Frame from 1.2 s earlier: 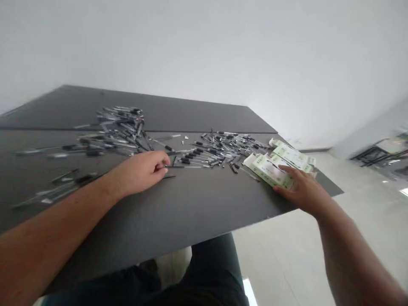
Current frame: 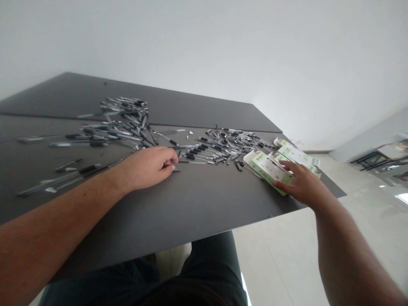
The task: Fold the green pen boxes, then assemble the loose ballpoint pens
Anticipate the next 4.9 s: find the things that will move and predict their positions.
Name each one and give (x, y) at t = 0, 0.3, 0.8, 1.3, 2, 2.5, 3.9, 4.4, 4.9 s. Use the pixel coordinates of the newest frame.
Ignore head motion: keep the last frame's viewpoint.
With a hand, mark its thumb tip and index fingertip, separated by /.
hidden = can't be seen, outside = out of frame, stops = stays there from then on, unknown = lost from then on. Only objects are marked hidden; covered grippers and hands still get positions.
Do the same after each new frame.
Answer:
green and white pen box: (271, 171) (272, 170) (280, 169) (249, 158) (181, 135) (179, 138) (188, 172) (188, 148) (192, 135)
left hand: (172, 167)/(173, 166) (171, 167)/(172, 167) (171, 166)/(173, 169) (181, 161)/(184, 155) (178, 146)/(177, 146) (177, 146)/(178, 142) (189, 172)/(192, 171) (189, 157)/(188, 154) (191, 159)/(189, 158)
right hand: (272, 179)/(278, 162) (273, 180)/(279, 164) (287, 171)/(289, 162) unknown

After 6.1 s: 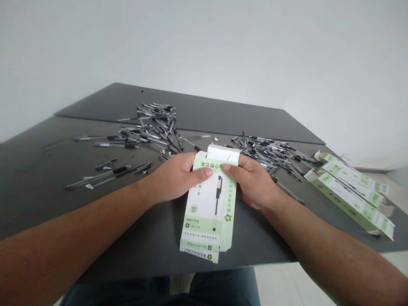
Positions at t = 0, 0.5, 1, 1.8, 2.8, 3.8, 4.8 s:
green and white pen box: (211, 202) (212, 214) (213, 182) (215, 149) (203, 154) (190, 155) (191, 158)
left hand: (219, 175)/(214, 173) (216, 169)/(199, 178) (214, 170)/(215, 173) (217, 164)/(210, 164) (208, 149)/(203, 138) (187, 122)/(205, 144) (187, 128)/(211, 144)
right hand: (215, 167)/(214, 168) (213, 169)/(215, 178) (218, 161)/(216, 164) (207, 178)/(206, 177) (225, 158)/(206, 171) (216, 169)/(211, 175) (210, 190)/(208, 184)

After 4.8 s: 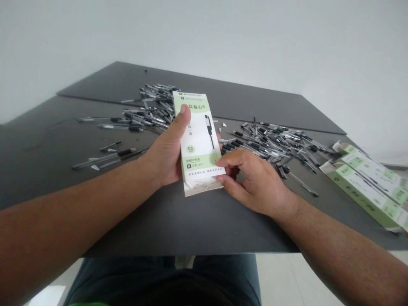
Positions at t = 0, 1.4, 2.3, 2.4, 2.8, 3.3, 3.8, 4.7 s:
green and white pen box: (198, 141) (225, 121) (221, 121) (222, 120) (219, 131) (211, 163) (205, 157) (203, 153)
left hand: (195, 105)/(220, 128) (213, 156)/(223, 124) (207, 143)/(219, 126) (209, 144)/(219, 128) (207, 143)/(216, 117) (210, 184)/(230, 147) (207, 181)/(213, 147) (207, 171)/(212, 139)
right hand: (218, 176)/(216, 169) (229, 153)/(225, 128) unknown

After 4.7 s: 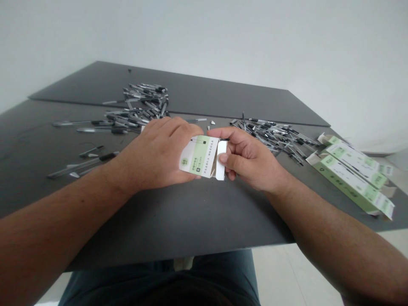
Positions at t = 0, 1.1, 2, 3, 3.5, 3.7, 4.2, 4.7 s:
green and white pen box: (190, 152) (189, 154) (188, 154) (190, 158) (193, 162) (194, 164) stops
right hand: (212, 156)/(206, 136) (210, 160)/(205, 138) (207, 171)/(201, 133) (208, 172)/(210, 144) (209, 177)/(214, 148) (213, 165)/(214, 150) (206, 181)/(212, 151) (202, 205)/(208, 148)

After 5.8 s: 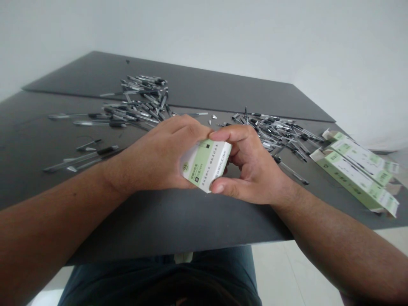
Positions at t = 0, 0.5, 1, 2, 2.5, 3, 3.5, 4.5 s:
green and white pen box: (198, 160) (198, 158) (197, 159) (201, 114) (198, 134) (216, 131) (199, 149) (214, 108)
left hand: (210, 183)/(211, 143) (208, 183)/(212, 143) (208, 183)/(211, 145) (190, 123)/(165, 76) (185, 115)/(173, 92) (196, 116)/(198, 116) (205, 127)/(202, 122) (188, 96)/(183, 127)
right hand: (207, 204)/(210, 139) (209, 207)/(207, 137) (210, 210)/(206, 137) (224, 127)/(230, 123) (212, 145)/(215, 130) (217, 140)/(210, 147) (218, 139)/(211, 154) (216, 132)/(222, 136)

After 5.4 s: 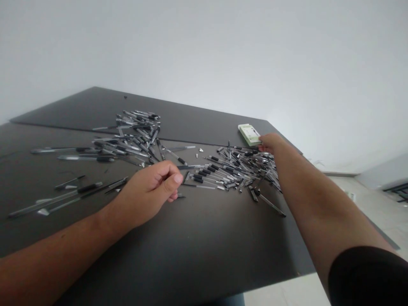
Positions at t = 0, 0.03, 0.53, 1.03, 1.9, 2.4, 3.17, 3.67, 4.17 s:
green and white pen box: (322, 213) (322, 213) (322, 213) (322, 213) (322, 213) (322, 213) (313, 206) (324, 212) (210, 181)
left hand: (185, 174)/(176, 188) (184, 174)/(176, 189) (186, 179)/(175, 191) (186, 181)/(177, 192) (189, 190)/(176, 194) (189, 191)/(180, 198) (191, 195)/(183, 200) (193, 202)/(185, 204) (202, 200)/(201, 183)

